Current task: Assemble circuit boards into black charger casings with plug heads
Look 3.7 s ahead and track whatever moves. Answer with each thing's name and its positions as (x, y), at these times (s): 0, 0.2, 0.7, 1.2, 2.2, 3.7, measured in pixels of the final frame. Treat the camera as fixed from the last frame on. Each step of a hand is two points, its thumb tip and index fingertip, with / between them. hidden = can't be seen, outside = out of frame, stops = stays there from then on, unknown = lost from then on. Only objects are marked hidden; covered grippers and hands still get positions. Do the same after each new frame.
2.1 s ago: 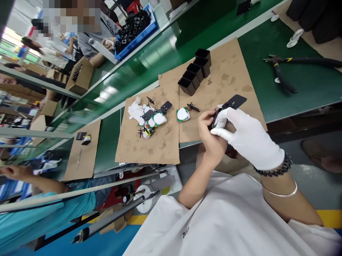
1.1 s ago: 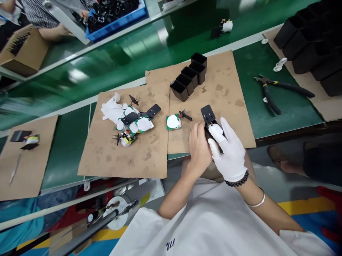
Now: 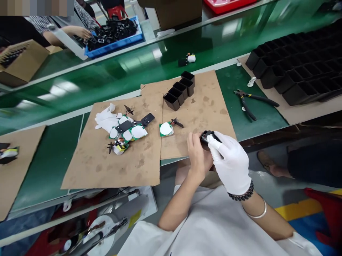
black charger casing: (207, 142) (206, 138) (206, 136) (219, 127) (210, 132) (191, 131)
left hand: (209, 139)/(206, 136) (206, 138)/(205, 135) (209, 141)/(205, 130) (181, 142)/(179, 136) (219, 137)/(210, 124) (168, 148)/(170, 147)
right hand: (214, 141)/(208, 136) (211, 141)/(205, 136) (210, 141)/(203, 132) (214, 136)/(207, 127) (213, 137)/(208, 128) (214, 128)/(202, 124)

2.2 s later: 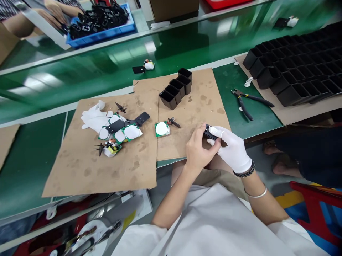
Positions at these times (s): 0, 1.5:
left hand: (217, 138)/(208, 125) (165, 151)/(168, 149)
right hand: (212, 138)/(207, 129) (217, 132)/(203, 127)

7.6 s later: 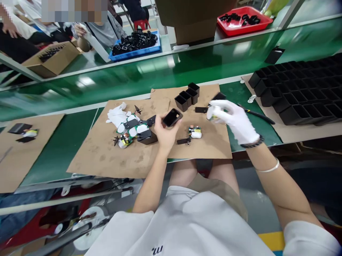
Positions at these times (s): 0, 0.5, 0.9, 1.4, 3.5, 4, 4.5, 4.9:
circuit board with plug head: (215, 112) (176, 113) stops
circuit board with plug head: (196, 132) (197, 134) (204, 129) (209, 138) hidden (194, 155) (194, 152) (190, 150)
black charger casing: (172, 119) (175, 129) (179, 135) (180, 138) (184, 149) (185, 147) stops
left hand: (181, 118)/(168, 116) (181, 130)/(172, 127) (184, 136)/(176, 131) (178, 141)/(176, 130) (184, 149)/(179, 134) (184, 147)/(180, 133) (181, 146)/(182, 132) (183, 146)/(183, 132)
right hand: (209, 111)/(207, 105) (198, 134)/(194, 134) (199, 129)/(195, 125) (212, 132)/(207, 123) unknown

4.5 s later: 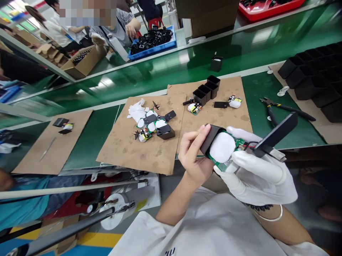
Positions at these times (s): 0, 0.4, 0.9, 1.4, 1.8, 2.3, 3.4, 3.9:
circuit board with plug head: (223, 149) (220, 146) (215, 139) (215, 133) (216, 137) (218, 135) hidden hidden
black charger casing: (211, 141) (210, 140) (209, 137) (212, 137) (214, 139) (215, 138) (215, 137) (217, 135)
left hand: (209, 141)/(210, 126) (210, 141)/(211, 126) (212, 139)/(209, 126) (217, 142)/(214, 127) (217, 150)/(216, 132) (217, 149)/(217, 130) (219, 145)/(213, 126) (211, 147)/(204, 125)
right hand: (220, 160)/(229, 148) (217, 157)/(223, 147) (213, 148)/(216, 135) (212, 139)/(208, 128) (221, 137)/(213, 114) (217, 137)/(218, 128) (212, 138)/(214, 128) (218, 141)/(216, 131)

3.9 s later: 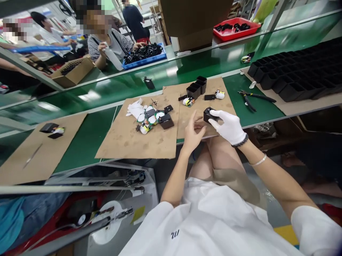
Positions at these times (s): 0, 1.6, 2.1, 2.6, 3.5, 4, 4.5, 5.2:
black charger casing: (210, 116) (217, 120) (216, 118) (224, 113) (210, 115) (211, 116) (219, 113) (213, 105)
left hand: (206, 127)/(198, 110) (229, 123)/(216, 111) (228, 121)/(216, 108) (208, 109)/(205, 112) (220, 121)/(209, 112) (221, 123)/(210, 112) (197, 120)/(191, 113) (195, 120)/(195, 116)

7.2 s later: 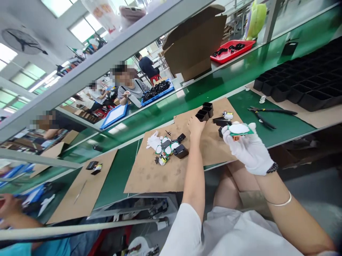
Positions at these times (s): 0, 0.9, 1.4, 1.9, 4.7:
black charger casing: (201, 117) (212, 147) (216, 148) (217, 145) (207, 157)
circuit board with plug head: (240, 131) (236, 134) (229, 128) (226, 125) (210, 144)
left hand: (204, 122)/(197, 117) (213, 151)/(212, 139) (205, 142)/(210, 148) (224, 149)/(213, 135) (219, 172)/(210, 144)
right hand: (251, 121)/(237, 124) (252, 130)/(240, 133) (251, 127)/(242, 128) (241, 136)/(249, 131) (220, 152)/(215, 146)

